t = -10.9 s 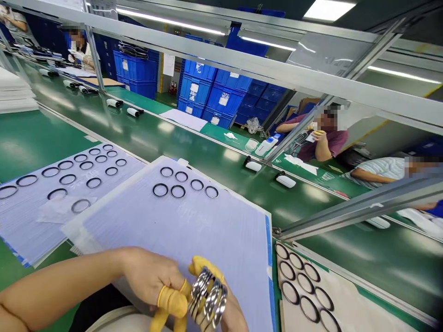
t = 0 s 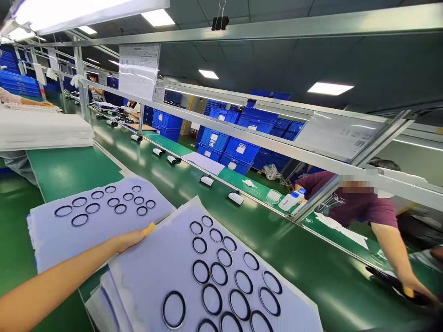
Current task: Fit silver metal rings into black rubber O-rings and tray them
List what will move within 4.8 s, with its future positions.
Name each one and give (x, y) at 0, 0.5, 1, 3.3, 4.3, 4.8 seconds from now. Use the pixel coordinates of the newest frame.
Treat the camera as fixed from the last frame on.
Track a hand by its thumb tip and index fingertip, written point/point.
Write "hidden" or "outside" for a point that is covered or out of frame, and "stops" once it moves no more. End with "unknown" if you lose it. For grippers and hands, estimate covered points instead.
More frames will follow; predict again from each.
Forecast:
foam-lined tray of rings: (204, 288) (205, 296) (206, 305) stops
stack of silver rings: hidden hidden hidden (290, 301) (270, 280) (273, 309)
single silver ring: hidden hidden hidden hidden (235, 253) (256, 292)

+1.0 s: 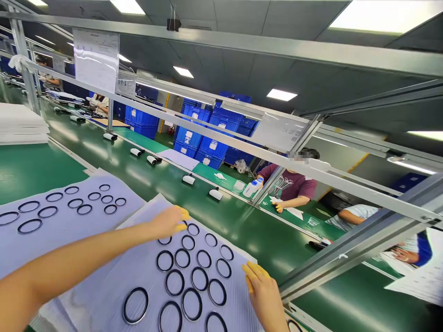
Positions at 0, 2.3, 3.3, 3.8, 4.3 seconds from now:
stack of silver rings: hidden (230, 258) (214, 244) (212, 263) hidden
single silver ring: hidden hidden (188, 228) (197, 251) hidden
left hand: (184, 227)/(187, 224) (190, 242)/(191, 240) (184, 220)/(182, 230) (193, 242)/(187, 248) (138, 252)/(140, 250)
right hand: (250, 279)/(243, 269) (219, 265)/(214, 263) (223, 249)/(218, 255) (223, 268)/(216, 255) unknown

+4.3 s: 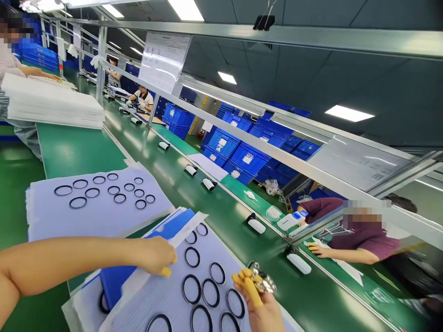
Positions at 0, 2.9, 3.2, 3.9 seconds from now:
left hand: (167, 272)/(169, 270) (221, 251)/(222, 251) (245, 299)/(248, 297) (236, 305)/(235, 303)

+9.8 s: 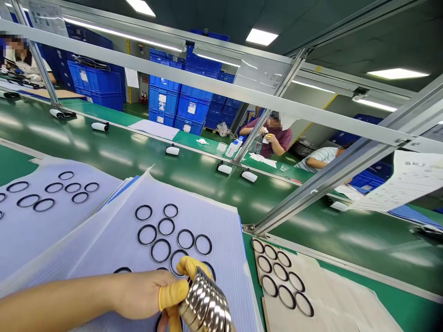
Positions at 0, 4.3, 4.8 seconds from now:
stack of silver rings: (206, 305) (201, 296) (199, 302)
left hand: (191, 282)/outside (168, 320)/(149, 311) (181, 293)/(175, 299)
right hand: (190, 300)/(182, 269) (177, 301)/(170, 285) (178, 293)/(180, 254)

